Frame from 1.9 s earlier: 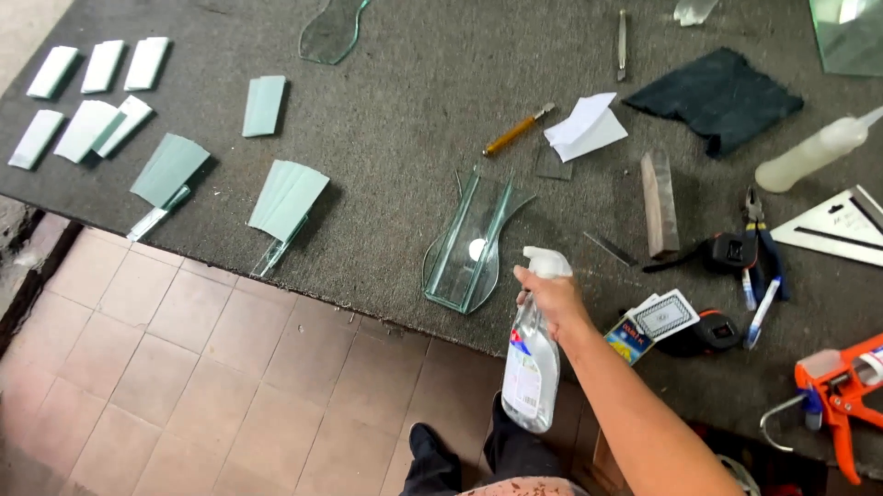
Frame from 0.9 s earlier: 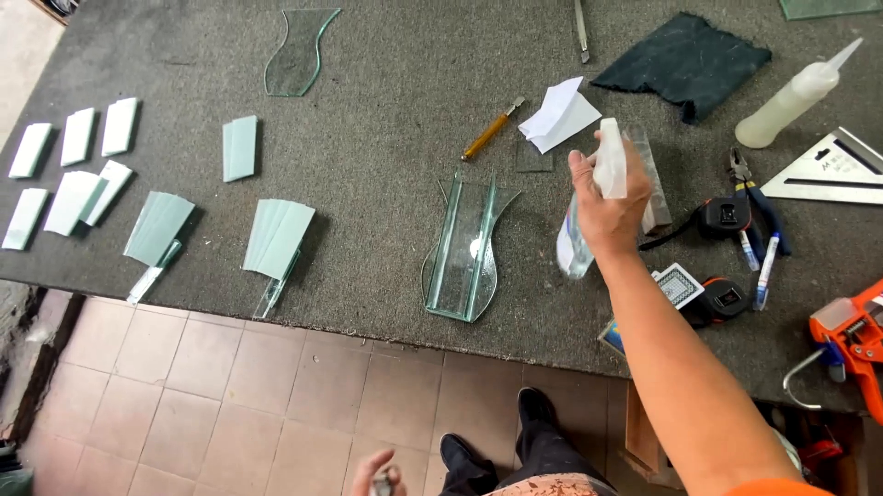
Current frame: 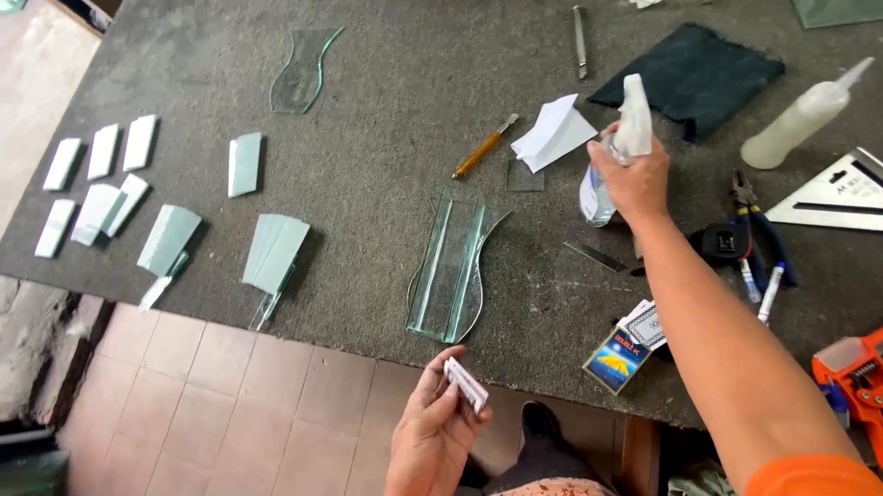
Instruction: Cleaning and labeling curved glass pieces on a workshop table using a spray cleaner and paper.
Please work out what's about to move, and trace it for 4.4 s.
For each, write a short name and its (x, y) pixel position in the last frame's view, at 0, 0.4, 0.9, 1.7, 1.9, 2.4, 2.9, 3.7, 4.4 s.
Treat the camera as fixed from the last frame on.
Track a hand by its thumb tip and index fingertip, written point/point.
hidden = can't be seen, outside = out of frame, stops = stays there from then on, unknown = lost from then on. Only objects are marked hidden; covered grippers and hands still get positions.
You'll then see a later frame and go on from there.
folded playing card: (465, 384) (473, 359) (505, 269) (491, 205) (490, 205) (488, 210) (488, 224) (478, 266) (464, 318)
left hand: (457, 388)/(461, 348) (471, 362)/(470, 349) (373, 316)/(378, 297) (379, 285)/(357, 268) stops
right hand: (593, 146)/(607, 135) (491, 361)/(488, 344) (511, 274)/(509, 265) (504, 206)/(498, 202) (504, 205)/(495, 200) (507, 212)/(491, 205) (504, 223)/(488, 216) (495, 269)/(480, 261) (485, 317)/(468, 315)

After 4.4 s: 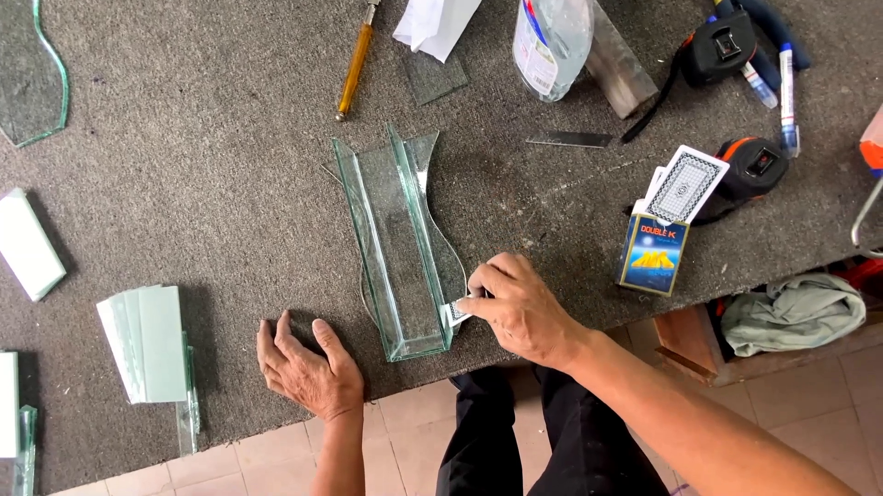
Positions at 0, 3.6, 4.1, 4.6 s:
folded playing card: (457, 311) (687, 317) outside outside
folded white paper sheets: (436, 21) (440, 46) (663, 441) (515, 489)
left hand: (318, 324)/(285, 316) (426, 91)/(421, 60) (641, 478)/(660, 448) outside
right hand: (482, 295)/(460, 304) (695, 331)/(669, 312) outside outside

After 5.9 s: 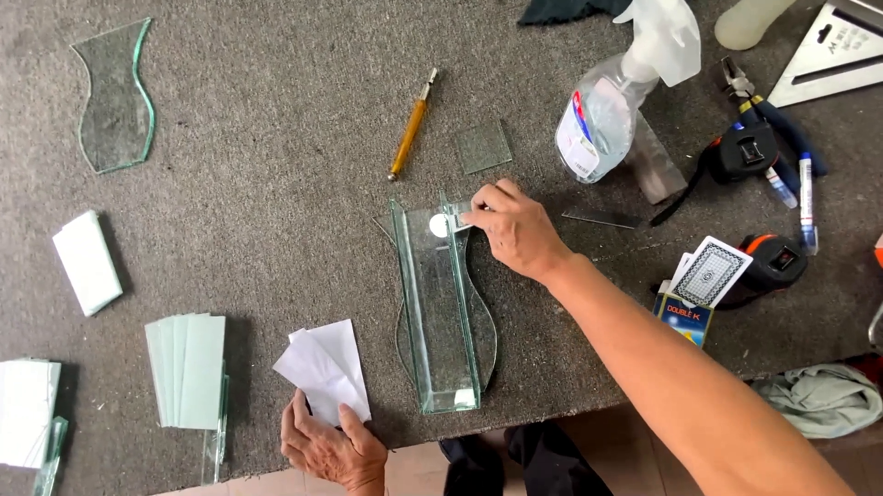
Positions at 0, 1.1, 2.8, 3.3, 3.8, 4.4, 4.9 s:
clear spray bottle with white trigger: (611, 110) (611, 110) (611, 110) (621, 109) outside outside outside
folded playing card: (462, 222) (493, 393) outside (278, 495) (238, 447) (189, 478) (194, 455)
left hand: (343, 409)/(299, 394) (347, 414)/(299, 395) outside outside (238, 449)/(229, 466) (189, 482)/(172, 495) (188, 460)/(189, 465)
right hand: (483, 215)/(466, 221) (517, 384)/(496, 389) (606, 208)/(680, 167) (609, 37)/(618, 42) outside (352, 475)/(375, 480) (363, 408)/(386, 411)

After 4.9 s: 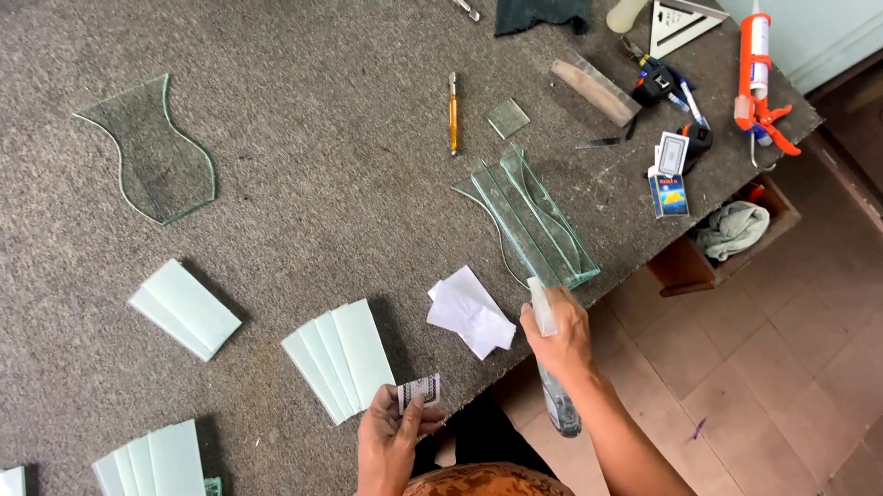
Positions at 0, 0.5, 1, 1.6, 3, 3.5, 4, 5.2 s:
clear spray bottle with white trigger: (555, 375) (532, 330) (541, 341) (681, 145) (616, 135) stops
folded playing card: (419, 393) (413, 382) (419, 364) (438, 299) (470, 333) (443, 197) (459, 187) (459, 184)
folded white paper sheets: (470, 313) (470, 313) (470, 313) (470, 313) (473, 311) (475, 310) (485, 290) (485, 290)
left hand: (419, 396)/(417, 404) (410, 387)/(415, 377) (416, 372)/(419, 366) (440, 298)/(436, 292) (446, 343)/(462, 345) (443, 204)/(445, 194) (459, 188)/(454, 190) (459, 190)/(457, 187)
right hand: (524, 305)/(536, 305) (497, 254)/(509, 255) (499, 266)/(509, 262) (715, 70)/(716, 59) (523, 364)/(513, 352) (502, 342)/(498, 332) (609, 287)/(611, 276) (617, 303)/(618, 292)

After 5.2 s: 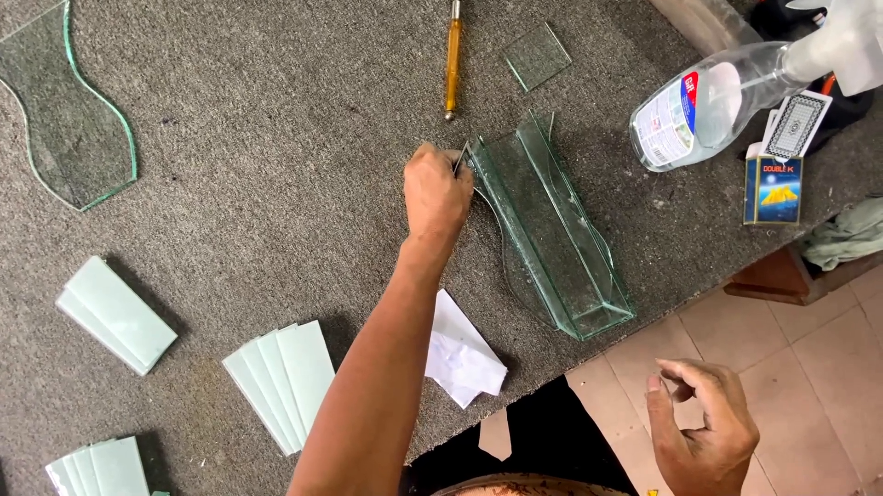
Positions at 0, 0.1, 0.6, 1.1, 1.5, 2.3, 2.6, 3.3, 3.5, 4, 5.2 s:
folded playing card: (461, 160) (460, 160) (464, 168) (476, 193) (489, 220) (525, 293) (533, 316) (465, 377) (428, 362) (446, 360) (548, 397)
left hand: (460, 169)/(458, 164) (462, 170)/(464, 168) (463, 179)/(461, 171) (477, 205)/(476, 203) (487, 235)/(488, 231) (531, 307)/(528, 294) (533, 324)/(541, 338) (475, 393)/(470, 401) (432, 386)/(428, 364) (437, 401)/(435, 368) (553, 436)/(559, 432)
right hand: (656, 379)/(662, 362) (658, 378)/(663, 363) (659, 382)/(665, 366) (651, 390)/(656, 372) (648, 391)/(652, 375) (642, 401)/(644, 387) (646, 409)/(647, 396) (648, 439)/(648, 422) (621, 444)/(618, 427) (598, 450)/(595, 432) (574, 447)/(557, 452)

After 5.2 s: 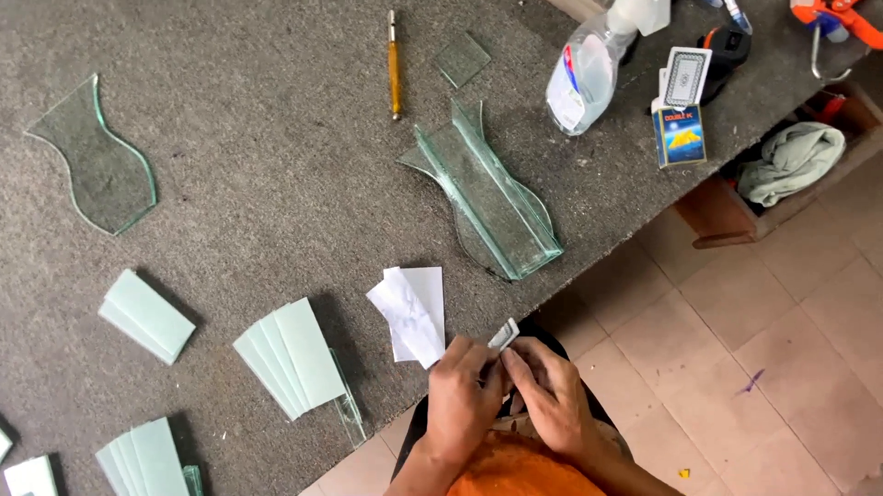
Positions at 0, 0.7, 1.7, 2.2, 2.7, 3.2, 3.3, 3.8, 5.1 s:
folded playing card: (502, 336) (498, 367) (480, 305) (472, 309) (602, 361) outside outside outside (583, 300)
left hand: (498, 357)/(502, 353) (490, 366)/(496, 351) (463, 367)/(461, 370) (445, 319)/(442, 313) (561, 364)/(563, 359) (659, 456)/(650, 459) (656, 463)/(655, 469) outside (407, 187)/(378, 123)
right hand: (507, 356)/(501, 368) (524, 361)/(524, 360) (568, 436)/(566, 436) unknown

